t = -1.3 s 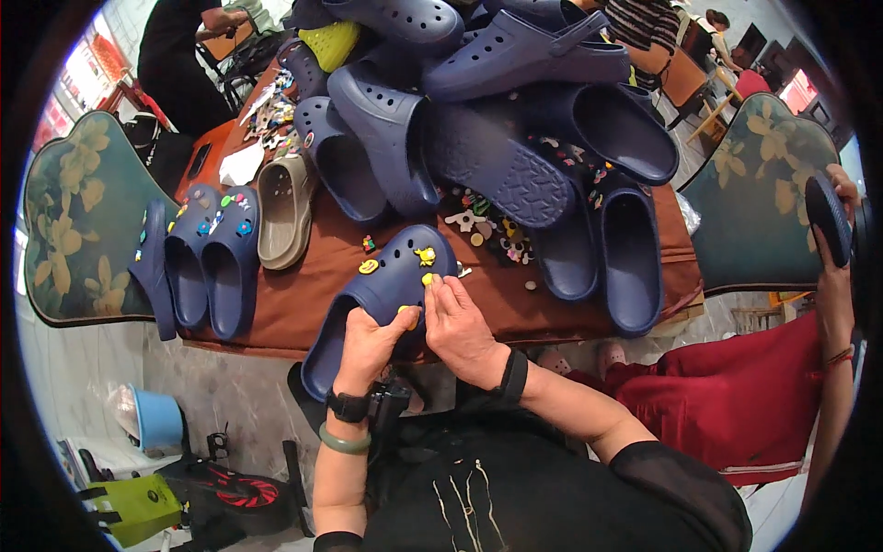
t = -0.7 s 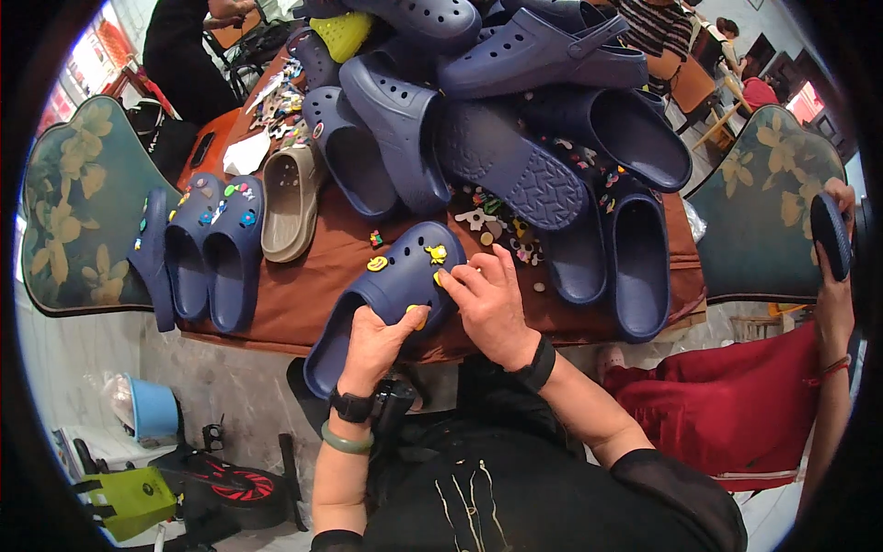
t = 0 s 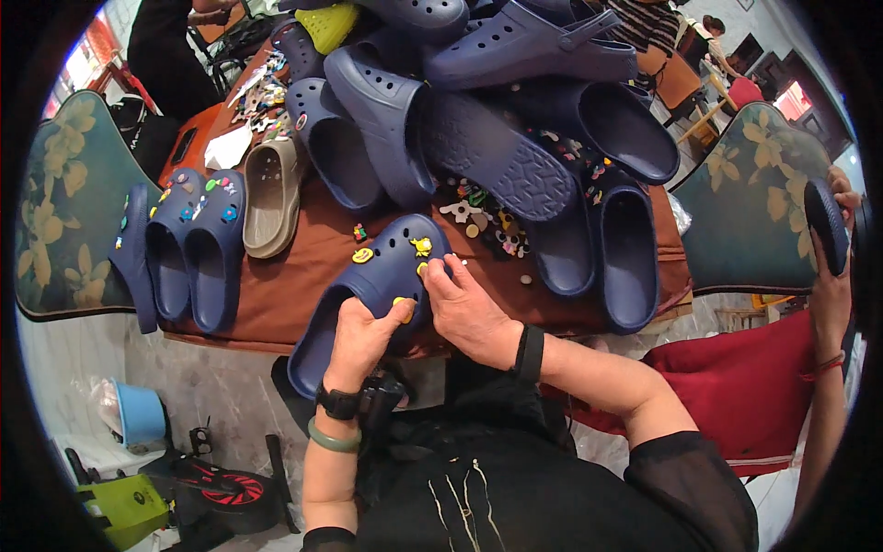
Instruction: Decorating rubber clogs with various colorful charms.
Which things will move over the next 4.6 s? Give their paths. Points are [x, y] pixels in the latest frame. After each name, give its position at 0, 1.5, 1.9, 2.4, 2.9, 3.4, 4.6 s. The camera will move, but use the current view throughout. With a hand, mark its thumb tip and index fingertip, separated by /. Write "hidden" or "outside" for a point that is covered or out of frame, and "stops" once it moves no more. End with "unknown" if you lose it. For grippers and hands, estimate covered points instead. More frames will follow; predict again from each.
navy clog with yellow charms: [370, 297] [351, 309] [350, 313] [353, 314] [348, 314] [354, 308] [145, 226]
small yellow charm: [422, 268] [414, 296] [417, 298] [420, 296] [422, 293] [425, 291] [161, 200]
small round beige charm: [526, 279] [428, 265] [386, 268] [386, 267] [387, 265] [387, 264] [124, 176]
left hand: [410, 303]/[405, 287] [388, 326]/[381, 307] [389, 328]/[382, 309] [397, 327]/[392, 311] [393, 327]/[391, 313] [391, 324]/[390, 314] [154, 198]/[157, 211]
right hand: [449, 315]/[433, 275] [434, 273]/[432, 257] [394, 271]/[393, 255] [428, 296]/[406, 266] [423, 295]/[403, 269] [464, 280]/[456, 261] [461, 300]/[451, 287]

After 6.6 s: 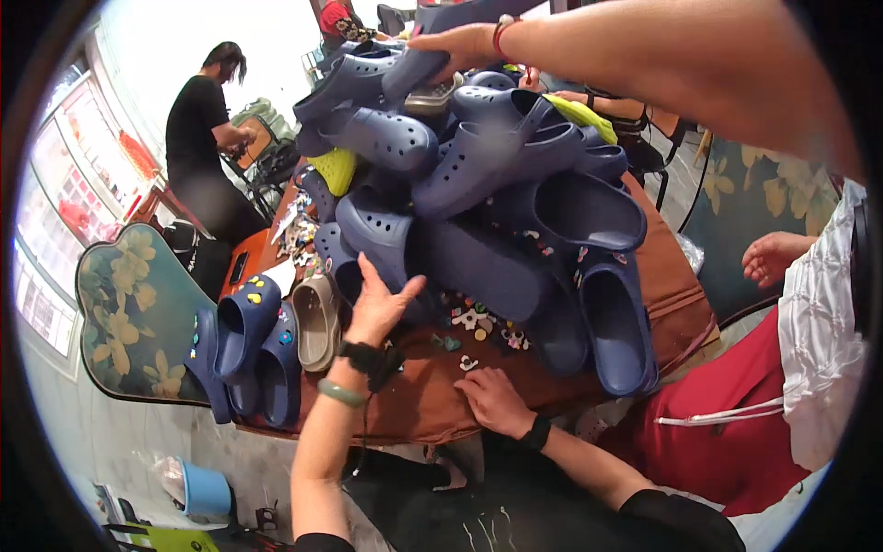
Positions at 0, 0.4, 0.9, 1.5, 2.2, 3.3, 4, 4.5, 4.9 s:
navy clog with Alice charm: [378, 248] [351, 257] [298, 414] [355, 433] [390, 390] [384, 388] [387, 396] [394, 397] [377, 414]
blue Alice banner charm: hidden [389, 368] [389, 368] [428, 356] [473, 341] [495, 352] [461, 365] [484, 347] [406, 375]
left hand: [414, 283]/[356, 248] [339, 302]/[316, 272] [288, 459]/[284, 437] [341, 476]/[328, 446] [345, 412]/[336, 399] [396, 376]/[392, 374] [398, 390]/[400, 393] [408, 395]/[408, 409] [427, 419]/[418, 413]
right hand: [470, 396]/[459, 386] [468, 402]/[455, 391] [486, 406]/[479, 397] [414, 368]/[403, 357] [483, 346]/[477, 335] [497, 361]/[494, 354] [474, 370]/[465, 352] [489, 359]/[480, 345] [413, 385]/[403, 373]

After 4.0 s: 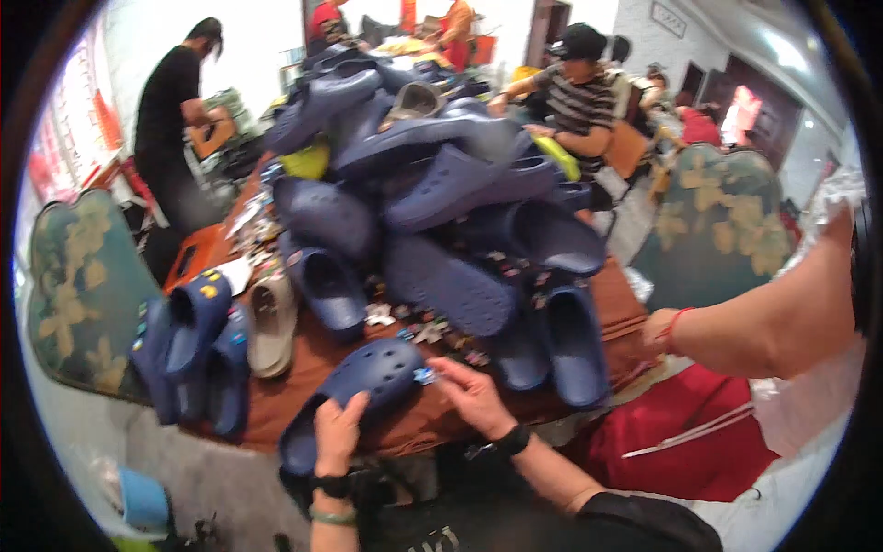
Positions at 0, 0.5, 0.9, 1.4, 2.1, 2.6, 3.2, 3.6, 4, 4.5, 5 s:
navy clog with Alice charm: [353, 400] [362, 400] [349, 416] [359, 411] [343, 416] [329, 403] [345, 414] [338, 420] [337, 423] [334, 419] [337, 415]
blue Alice banner charm: [425, 374] [450, 357] [373, 380] [349, 405] [348, 389] [294, 399] [324, 411] [328, 409] [331, 409] [330, 405] [323, 390]
blue flower charm: [404, 334] [404, 334] [404, 334] [404, 334] [404, 334] [404, 334] [386, 359] [371, 379] [353, 383] [348, 382] [343, 381]
left hand: [362, 395]/[361, 400] [373, 400]/[369, 416] [393, 425]/[383, 420] [404, 430]/[390, 418] [385, 411]/[380, 425] [325, 419]/[327, 410] [353, 435]/[354, 447] [360, 437]/[355, 434] [361, 436]/[356, 432] [359, 430]/[356, 435] [345, 408]/[347, 412]
right hand: [440, 379]/[432, 361] [458, 368]/[448, 354] [382, 390]/[373, 377] [372, 416]/[353, 406] [381, 387]/[353, 369] [448, 364]/[441, 358] [417, 342]/[406, 332] [382, 378]/[375, 364] [355, 393]/[353, 383] [353, 403]/[349, 391] [398, 357]/[391, 349]

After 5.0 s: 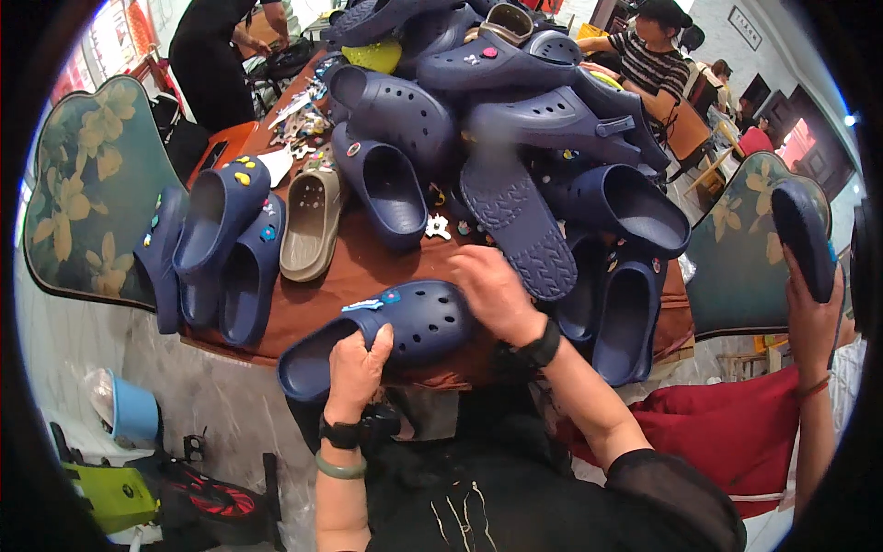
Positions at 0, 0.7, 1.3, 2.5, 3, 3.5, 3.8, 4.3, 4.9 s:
navy clog with Alice charm: [375, 335] [385, 325] [384, 322] [387, 320] [384, 319] [390, 337] [377, 331] [384, 310] [389, 314]
blue Alice banner charm: [362, 305] [359, 293] [359, 290] [361, 291] [368, 288] [365, 316] [351, 314] [351, 291] [367, 290]
blue flower charm: [390, 297] [388, 282] [386, 278] [386, 279] [392, 276] [393, 302] [375, 298] [375, 274] [391, 275]
white and green charm: hidden [482, 300] [408, 317] [402, 319] [418, 316] [414, 353] [404, 346] [403, 315] [417, 319]
green heart charm: [510, 290] [510, 290] [510, 290] [510, 290] [508, 292] [507, 294] [502, 301] [499, 311] [538, 298]
left hand: [389, 327]/[385, 333] [388, 303]/[387, 312] [389, 298]/[386, 320] [408, 321]/[405, 316] [332, 352]/[303, 345] [315, 381]/[300, 365] [297, 377]/[289, 366] [357, 374]/[297, 334] [391, 324]/[370, 333]
right hand: [456, 278]/[450, 267] [485, 307]/[487, 293] [422, 336]/[413, 324] [417, 365]/[403, 340] [509, 309]/[507, 292] [516, 309]/[509, 295] [509, 313]/[506, 302] [502, 318]/[501, 306] [528, 301]/[530, 283]

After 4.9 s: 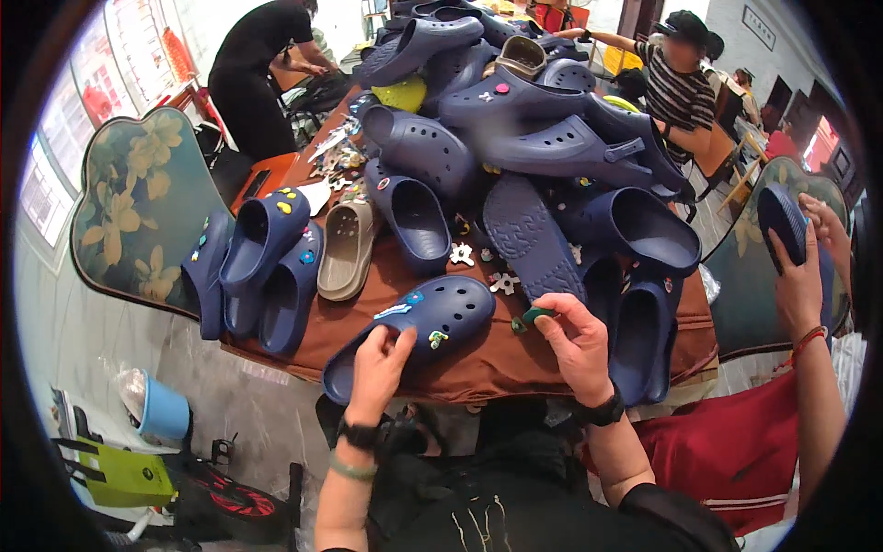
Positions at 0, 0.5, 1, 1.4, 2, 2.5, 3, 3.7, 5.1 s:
navy clog with Alice charm: [411, 333] [419, 353] [409, 352] [407, 354] [409, 363] [402, 363] [394, 363] stops
blue Alice banner charm: [392, 310] [403, 339] [405, 340] [406, 333] [378, 339] [378, 339] [378, 339] [379, 339] [379, 348]
blue flower charm: [414, 298] [428, 327] [430, 329] [431, 322] [401, 325] [401, 327] stops
white and green charm: [437, 338] [448, 373] [448, 374] [447, 367] [423, 367] [422, 369] [424, 367] [423, 368] [425, 377]
green heart charm: [534, 316] [462, 329] [459, 323] [459, 322] [429, 317] stops
green half-round charm: [517, 326] hidden hidden hidden hidden [509, 325] [448, 343] [451, 344] [451, 352]
white cartoon figure charm: [504, 283] [504, 283] [504, 283] [504, 283] [504, 283] [504, 283] [504, 283] [504, 283] [456, 318]
left hand: [412, 341]/[394, 350] [425, 368]/[423, 370] [430, 368]/[425, 375] [433, 358]/[426, 364] [407, 356]/[405, 362] [409, 357]/[407, 360] [412, 354]/[409, 356] [414, 358]/[415, 356] [414, 371]/[414, 366]
right hand: [534, 321]/[535, 304] [464, 326]/[466, 320] [455, 322]/[459, 303] [456, 321]/[462, 312] [519, 327]/[514, 318] [504, 333]/[510, 317] [455, 348]/[450, 339] [475, 367]/[448, 351] [446, 316]/[452, 317]

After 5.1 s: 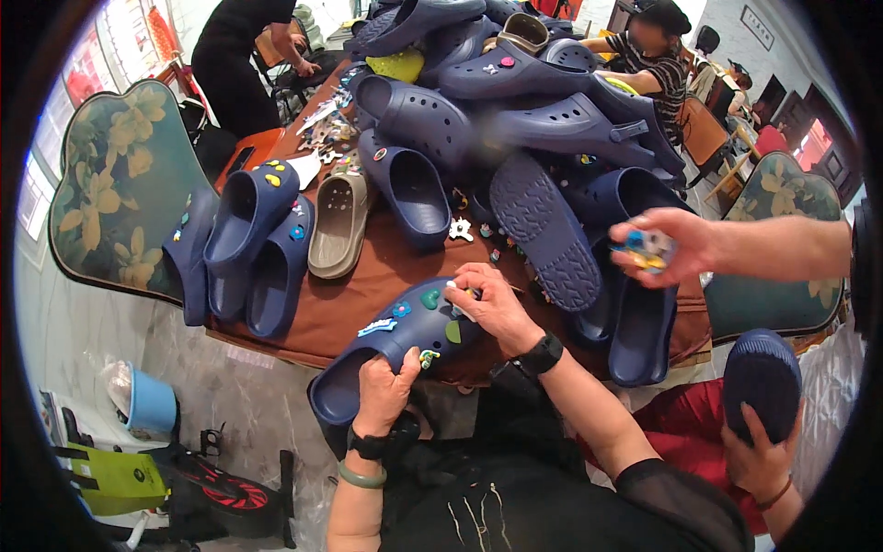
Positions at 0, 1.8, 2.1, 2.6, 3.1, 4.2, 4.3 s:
navy clog with Alice charm: [397, 345] [377, 335] [297, 199] [307, 179] stops
plain navy clog: [545, 232] [545, 232] [545, 232] [547, 238] [471, 247] [421, 319] [429, 328]
blue Alice banner charm: [377, 327] [340, 321] hidden hidden hidden hidden hidden
blue flower charm: [402, 310] [361, 300] hidden hidden hidden hidden hidden
white and green charm: [429, 359] [394, 338] [311, 153] [324, 139] stops
green heart charm: [430, 298] [385, 280] hidden hidden hidden hidden hidden
green half-round charm: [453, 331] [415, 305] hidden hidden hidden hidden hidden
white cartoon figure charm: [459, 295] [412, 271] [318, 127] [326, 118] stops
small yellow and black charm: hidden hidden hidden hidden hidden [484, 284] [473, 302]
left hand: [416, 352]/[414, 346] [391, 348]/[381, 333] [300, 176]/[285, 186] [342, 197]/[330, 177] [462, 294]/[456, 264] [428, 321]/[425, 312] [433, 323]/[435, 325]
right hand: [448, 293]/[454, 294] [507, 326]/[499, 305] [487, 340]/[482, 319] [557, 303]/[603, 271] [491, 336]/[505, 303] [492, 296]/[491, 283] [482, 313]/[482, 299]

